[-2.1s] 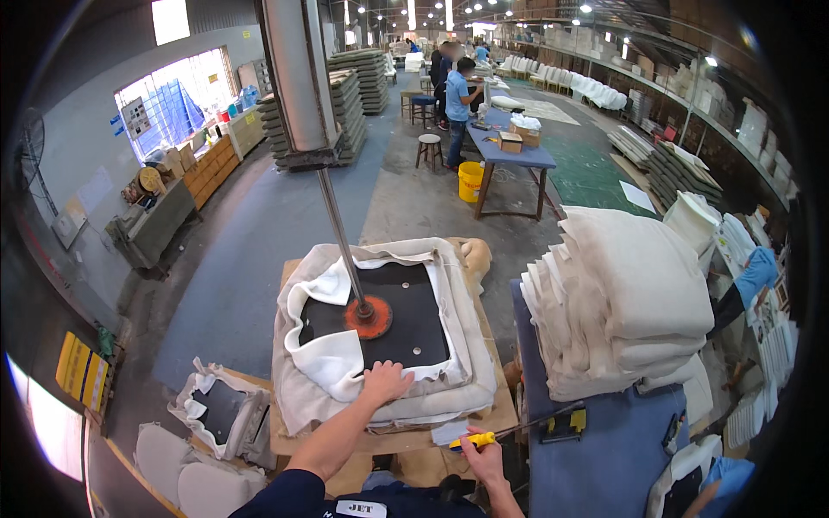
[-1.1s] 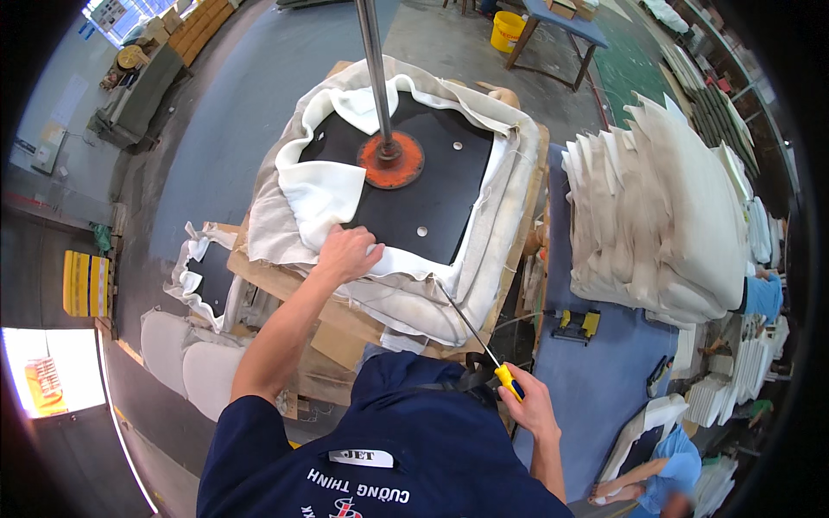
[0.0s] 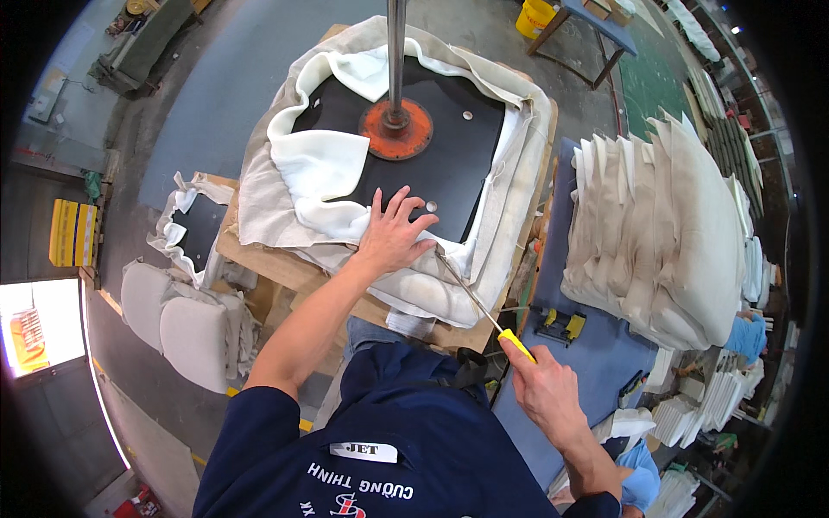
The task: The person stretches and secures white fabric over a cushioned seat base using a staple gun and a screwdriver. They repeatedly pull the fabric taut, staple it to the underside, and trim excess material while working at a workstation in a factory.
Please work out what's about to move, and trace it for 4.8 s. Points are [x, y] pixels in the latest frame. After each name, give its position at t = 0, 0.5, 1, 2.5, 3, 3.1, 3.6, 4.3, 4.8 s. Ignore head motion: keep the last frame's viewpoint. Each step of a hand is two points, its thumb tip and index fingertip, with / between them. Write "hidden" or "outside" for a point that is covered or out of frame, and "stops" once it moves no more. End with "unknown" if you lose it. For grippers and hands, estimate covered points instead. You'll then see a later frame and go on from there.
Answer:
yellow-handled screwdriver: [500, 332] [476, 347] [475, 347] [505, 324] [480, 316] [474, 310] [470, 296] [467, 317] [445, 328]
seat cushion with black base and white fabric: [396, 171] [398, 171] [401, 164] [401, 171] [391, 166] [382, 167] stops
left hand: [431, 246]/[432, 222] [423, 248]/[429, 226] [429, 243]/[437, 221] [354, 229]/[348, 232] [393, 240]/[387, 204] [385, 237]/[381, 203] [378, 236]/[378, 205] [376, 237]/[377, 207] [365, 232]/[369, 203]
right hand: [519, 375]/[504, 343] [480, 379]/[487, 350] [475, 371]/[484, 349] [497, 350]/[513, 323] [496, 346]/[492, 318] [490, 340]/[484, 312] [496, 329]/[478, 296] [476, 339]/[477, 311] [451, 349]/[455, 322]

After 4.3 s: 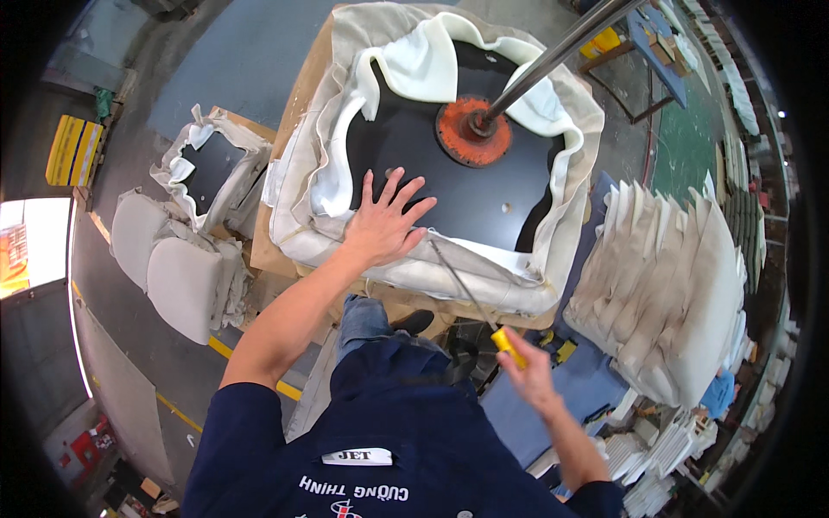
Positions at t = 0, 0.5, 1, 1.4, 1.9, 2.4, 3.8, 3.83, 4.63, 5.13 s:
yellow-handled screwdriver: [496, 334] [471, 340] [465, 333] [512, 357] [506, 361] [533, 354] [483, 318] [482, 317] [481, 316] [457, 319]
seat cushion with black base and white fabric: [443, 162] [444, 161] [444, 159] [445, 159] [460, 159] [455, 167] [444, 149] [442, 148] [447, 147] [450, 144]
left hand: [421, 232]/[430, 201] [411, 224]/[422, 195] [417, 225]/[426, 195] [434, 244]/[444, 216] [455, 252]/[440, 241] [390, 223]/[389, 208] [384, 222]/[383, 186] [384, 222]/[383, 185] [389, 220]/[388, 182] [384, 213]/[385, 176]
right hand: [500, 357]/[506, 331] [471, 360]/[480, 334] [477, 345]/[465, 339] [516, 370]/[496, 359] [502, 375]/[493, 363] [524, 379]/[540, 358] [486, 340]/[494, 313] [485, 339]/[492, 312] [484, 340]/[488, 313] [464, 339]/[455, 317]

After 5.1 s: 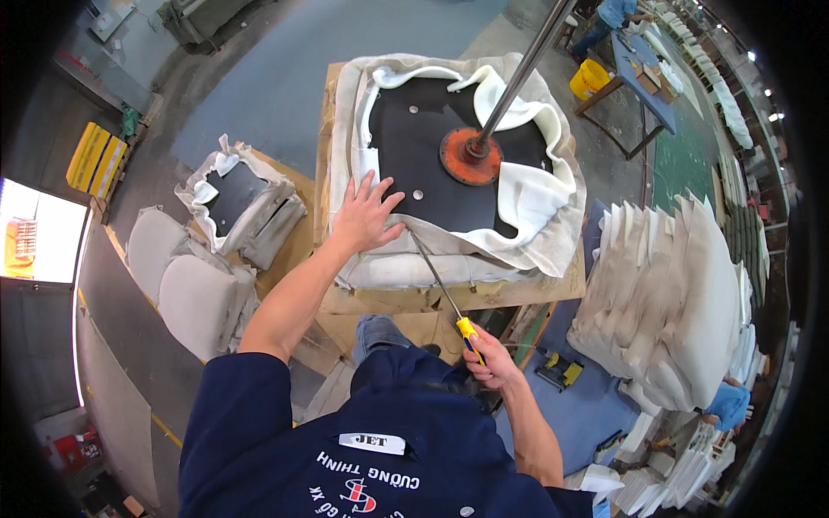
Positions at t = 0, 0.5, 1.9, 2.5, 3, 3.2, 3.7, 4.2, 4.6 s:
yellow-handled screwdriver: [462, 320] [467, 325] [484, 363] [488, 308] [481, 294] [497, 265] [557, 160] stops
seat cushion with black base and white fabric: [453, 168] [455, 170] [458, 168] [461, 163] [481, 173] [475, 172] [465, 172] [468, 174] [492, 178]
left hand: [398, 227]/[399, 195] [404, 231]/[403, 198] [474, 255]/[468, 235] [477, 251]/[469, 234] [470, 259]/[475, 251] [414, 218]/[426, 204] [375, 214]/[360, 216] [388, 234]/[379, 230] [412, 271]/[426, 236]
right hand: [469, 338]/[461, 322] [470, 346]/[479, 325] [489, 374]/[475, 378] [475, 327]/[479, 322] [474, 312]/[485, 305] [499, 280]/[515, 270] [522, 323]/[538, 318] [539, 368]/[546, 376] [549, 359]/[561, 375]

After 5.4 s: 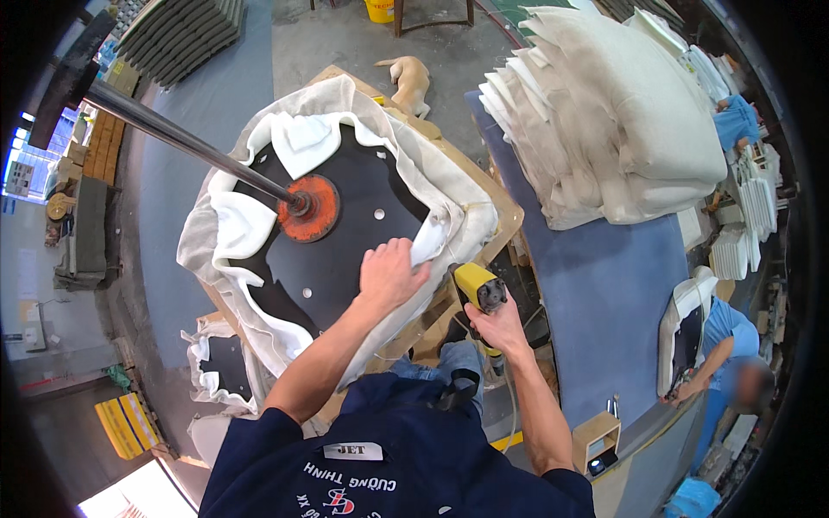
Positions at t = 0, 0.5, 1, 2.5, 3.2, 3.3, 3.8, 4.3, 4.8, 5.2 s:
yellow and black staple gun: [482, 295] [447, 266] [422, 267] [424, 325] [401, 324] [397, 323] [369, 322] [457, 283] [437, 253] [426, 252]
seat cushion with black base and white fabric: [334, 231] [329, 222] [318, 223] [317, 234] [313, 248] [312, 248] [317, 245] [317, 248] [318, 241] [315, 239]
left hand: [421, 260]/[405, 255] [414, 258]/[404, 247] [402, 264]/[401, 248] [383, 323]/[361, 315] [367, 314]/[356, 313] [367, 313]/[356, 313] [360, 312]/[351, 308] [350, 317]/[346, 292] [412, 309]/[420, 272] [413, 304]/[419, 267]
right hand: [470, 309]/[478, 286] [438, 289]/[443, 271] [417, 288]/[428, 258] [418, 337]/[416, 320] [397, 341]/[397, 330] [394, 340]/[396, 327] [373, 336]/[372, 302] [442, 298]/[447, 290] [429, 264]/[434, 267] [422, 270]/[427, 271]

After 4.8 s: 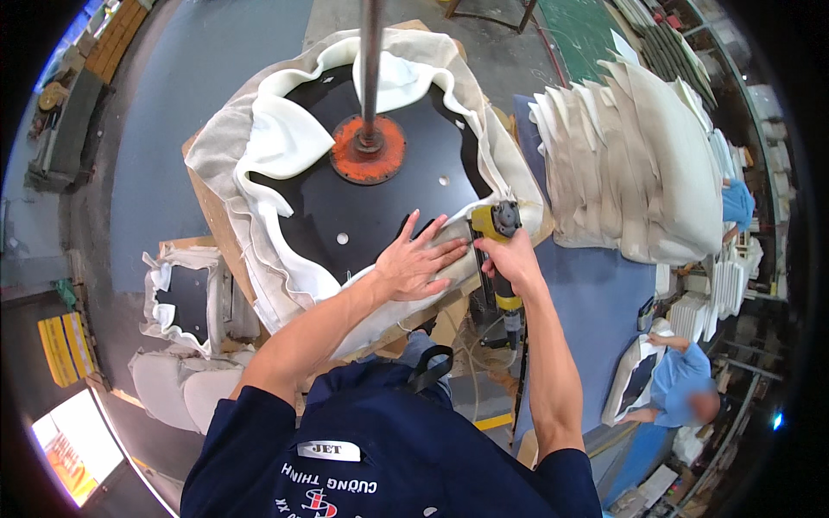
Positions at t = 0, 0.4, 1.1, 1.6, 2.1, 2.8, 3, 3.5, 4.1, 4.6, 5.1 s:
yellow and black staple gun: [497, 233] [490, 229] [483, 234] [471, 236] [468, 232] [450, 249] [453, 239] [451, 255] [439, 255] [423, 262] [501, 335]
left hand: [448, 281]/[464, 247] [451, 277]/[465, 241] [432, 287]/[451, 254] [440, 281]/[452, 247] [435, 291]/[445, 256] [425, 290]/[436, 257] [432, 289]/[440, 254] [424, 299]/[431, 261] [420, 307]/[423, 267] [413, 310]/[415, 275] [341, 288]/[363, 269]
right hand: [483, 242]/[483, 246] [475, 245]/[477, 248] [470, 246]/[471, 249] [458, 252]/[460, 250] [458, 248]/[459, 247] [441, 263]/[442, 262] [447, 253]/[449, 255] [443, 264]/[444, 265] [434, 270]/[435, 265] [423, 284]/[423, 269] [494, 347]/[504, 313]

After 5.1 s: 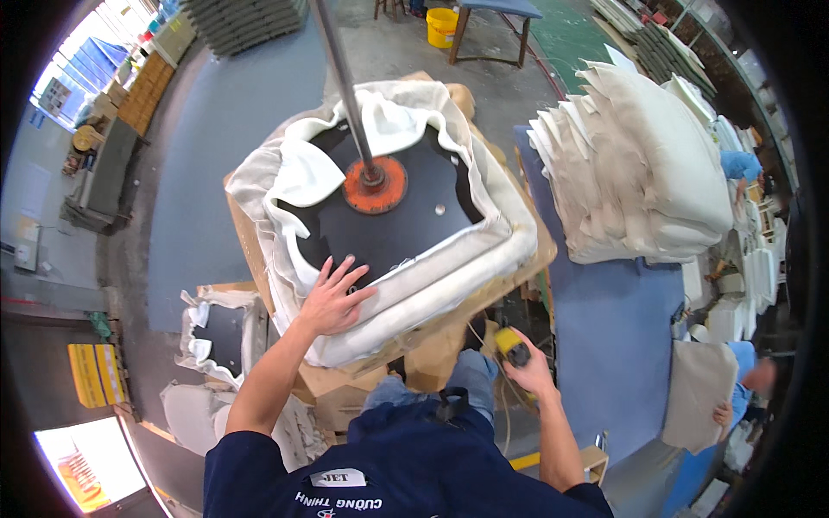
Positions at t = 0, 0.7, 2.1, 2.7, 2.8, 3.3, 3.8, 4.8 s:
yellow and black staple gun: [512, 348] [575, 345] stops
seat cushion with black base and white fabric: [380, 218] [387, 195] [367, 213] [373, 214] [373, 211] [374, 211] [371, 217] [368, 209]
left hand: [354, 309]/[372, 291] [395, 307]/[375, 289] [382, 324]/[400, 329] [351, 321]/[356, 320] [349, 319]/[352, 316] [326, 320]/[340, 336] [315, 332]/[329, 342] [330, 352]/[336, 366]
right hand: [506, 362]/[513, 328] [575, 342]/[594, 337] [436, 312]/[434, 312] [396, 328]/[394, 334] [392, 326]/[389, 332] [372, 336]/[377, 361] [363, 349]/[377, 376] [391, 304]/[385, 312]

